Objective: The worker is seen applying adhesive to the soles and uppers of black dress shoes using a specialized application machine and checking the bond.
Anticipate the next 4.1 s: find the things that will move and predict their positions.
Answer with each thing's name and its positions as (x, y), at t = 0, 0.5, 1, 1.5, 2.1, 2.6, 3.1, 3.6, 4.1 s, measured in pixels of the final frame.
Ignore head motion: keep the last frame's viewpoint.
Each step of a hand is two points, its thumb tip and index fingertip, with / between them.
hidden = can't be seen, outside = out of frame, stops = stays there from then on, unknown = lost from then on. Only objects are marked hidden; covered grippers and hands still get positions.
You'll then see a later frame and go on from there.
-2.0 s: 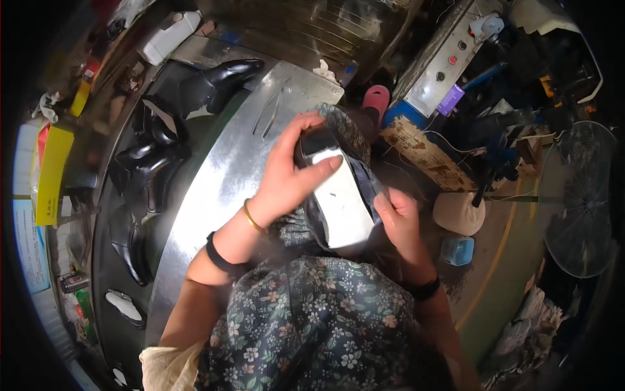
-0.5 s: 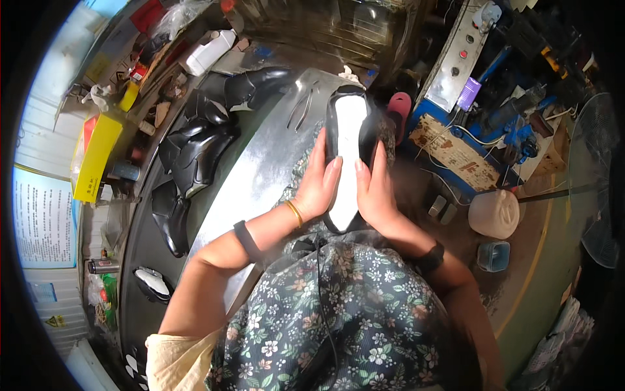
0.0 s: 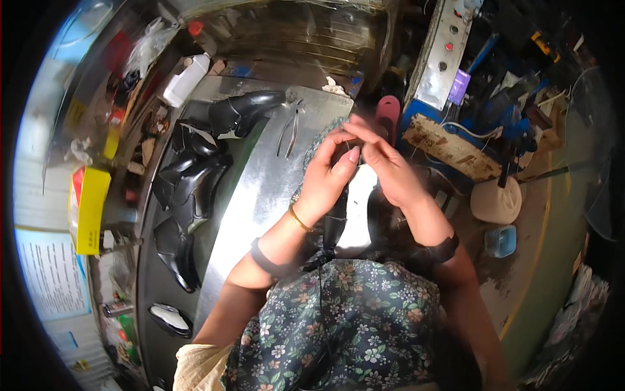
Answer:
black ankle boot with white insole: (355, 200) (353, 195) (401, 204) (366, 123) (307, 62) stops
black ankle boot with white insole: (242, 111) (242, 111) (242, 111) (243, 103) (263, 120) (349, 202) (357, 199) (361, 190) (366, 192)
left hand: (355, 153)/(356, 143) (356, 162)/(355, 135) (406, 275)/(432, 213) (276, 118)/(281, 86) (269, 158)/(265, 147) (352, 177)/(329, 96) (360, 163)/(357, 137) (359, 164)/(352, 129) (362, 163)/(362, 127)
right hand: (373, 148)/(352, 129) (367, 148)/(348, 133) (447, 187)/(422, 155) (422, 122)/(396, 119) (296, 75)/(291, 77) (344, 159)/(348, 126) (362, 177)/(362, 154) (387, 164)/(367, 167) (386, 192)/(383, 169)

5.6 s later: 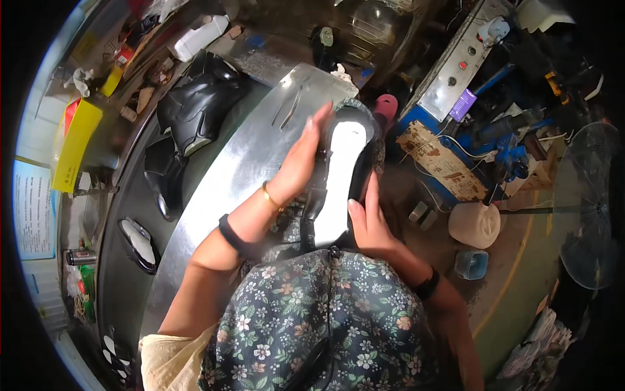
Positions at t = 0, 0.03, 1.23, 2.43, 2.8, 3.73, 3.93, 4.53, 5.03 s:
black ankle boot with white insole: (340, 178) (340, 178) (341, 165) (344, 195) (380, 215) (336, 41) stops
black ankle boot with white insole: (200, 114) (200, 114) (200, 114) (200, 114) (200, 114) (200, 114) (200, 117) (162, 130) (344, 182)
left hand: (324, 128)/(327, 106) (329, 126)/(330, 107) (360, 142)/(363, 117) (336, 232)/(317, 183) (336, 244)/(350, 215) (232, 127)/(228, 107) (236, 101)/(237, 81) (156, 148)/(137, 116) (350, 172)/(325, 107)
right hand: (350, 202)/(376, 167) (349, 202)/(375, 167) (365, 126)/(351, 114) (385, 126)/(366, 115) (446, 165)/(417, 155) (334, 43)/(350, 38) (350, 62)/(350, 59) (390, 141)/(385, 133) (349, 145)/(354, 117)

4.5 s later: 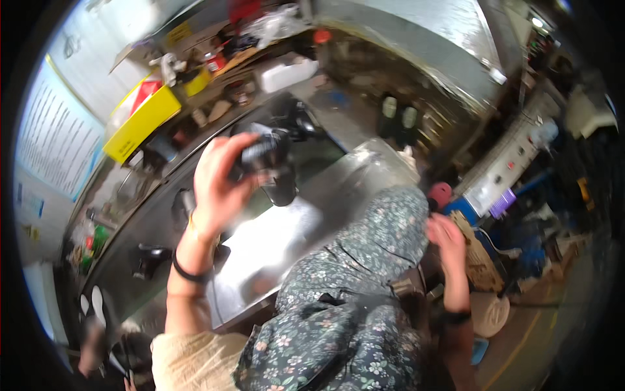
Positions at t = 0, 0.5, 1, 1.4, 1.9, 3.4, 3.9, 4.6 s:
black ankle boot with white insole: (266, 164) (399, 252) (408, 257) (423, 236) (408, 239) (397, 239) (405, 255) (394, 244)
left hand: (259, 179)/(253, 146) (407, 248)/(402, 191) (420, 247)/(419, 193) (436, 212)/(440, 172) (416, 216)/(416, 186) (411, 201)/(396, 205) (378, 250)/(384, 230) (380, 218)/(393, 204)
right hand: (438, 227)/(435, 218) (413, 228)/(422, 207) (421, 234)/(423, 211) (440, 241)/(451, 231) (425, 238)/(415, 233) (399, 242)/(427, 224) (383, 281)/(423, 244) (384, 278)/(416, 238)

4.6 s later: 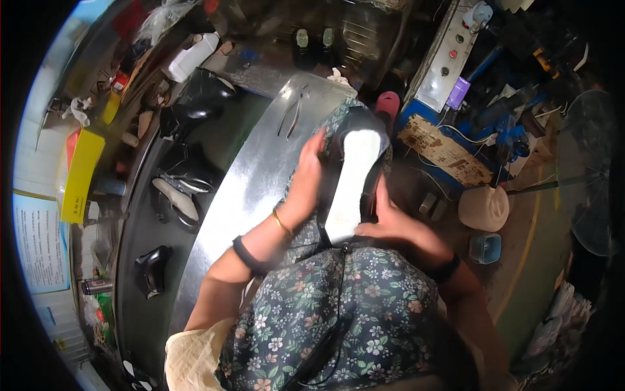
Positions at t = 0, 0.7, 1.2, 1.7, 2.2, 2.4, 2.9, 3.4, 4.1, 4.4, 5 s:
black ankle boot with white insole: (353, 178) (358, 173) (359, 178) (356, 186) (357, 186) (363, 186) (359, 190) (438, 202) (356, 43) (345, 55) (345, 55)
black ankle boot with white insole: (177, 202) (177, 202) (177, 202) (177, 202) (177, 202) (177, 202) (177, 202) (177, 202) (181, 171) (182, 174) (196, 186)
left hand: (320, 155)/(332, 134) (371, 148)/(373, 125) (371, 143)/(369, 119) (368, 163)/(365, 119) (367, 162)/(362, 120) (373, 165)/(367, 122) (375, 164)/(367, 122) (423, 244)/(446, 217) (208, 175)/(187, 188) (211, 173)/(182, 195) (214, 259)/(189, 218)
right hand: (357, 219)/(376, 162) (372, 136)/(360, 130) (377, 142)/(365, 116) (541, 242)/(531, 223) (588, 268)/(602, 213) (589, 239)/(588, 152) (540, 132)/(464, 40) (475, 209)/(452, 205) (367, 49)/(378, 51) (368, 68)/(371, 73) (316, 95)/(305, 82)

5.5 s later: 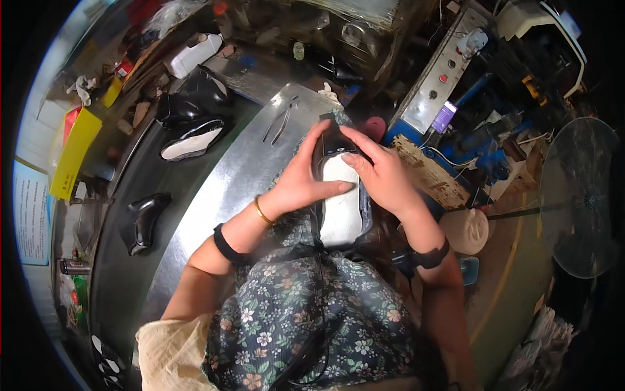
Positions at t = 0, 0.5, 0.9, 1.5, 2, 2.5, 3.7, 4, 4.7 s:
black ankle boot with white insole: (341, 191) (328, 177) (337, 182) (339, 171) (345, 191) (322, 181) (332, 191) (333, 186) (245, 186)
left hand: (348, 186)/(329, 125) (338, 164)/(313, 117) (341, 154)/(334, 116) (345, 156)/(340, 119) (346, 161)/(342, 122) (312, 124)/(302, 134) (342, 134)/(350, 126) (351, 138)/(355, 124) (248, 135)/(252, 137)
right hand: (346, 159)/(346, 133) (346, 157)/(347, 137) (373, 171)/(357, 164) (351, 169)/(361, 150) (357, 199)/(355, 187) (330, 173)/(350, 151) (350, 134)/(337, 128) (359, 130)/(344, 119) (268, 203)/(253, 169)

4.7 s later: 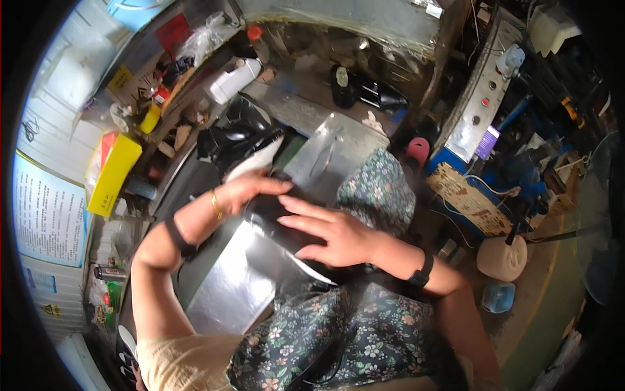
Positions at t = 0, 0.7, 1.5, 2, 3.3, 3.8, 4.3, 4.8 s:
black ankle boot with white insole: (288, 235) (304, 75) (306, 72) (306, 72) (306, 72) (306, 72) (306, 72) hidden
black ankle boot with white insole: (254, 156) (257, 162) (259, 167) (231, 129) (370, 225) (375, 228) (374, 226) (362, 211)
left hand: (291, 180)/(295, 178) (304, 81)/(295, 73) (291, 149)/(284, 125) (220, 127)/(187, 113) (382, 194)/(374, 153) (382, 192)/(378, 170) (387, 184)/(383, 161) (359, 183)/(346, 185)
right hand: (310, 249)/(296, 218) (360, 209)/(351, 204) (361, 211)/(356, 211) (356, 190)/(354, 179) (391, 222)/(397, 200) (396, 211)/(389, 202) (387, 238)/(401, 209) (367, 225)/(399, 200)

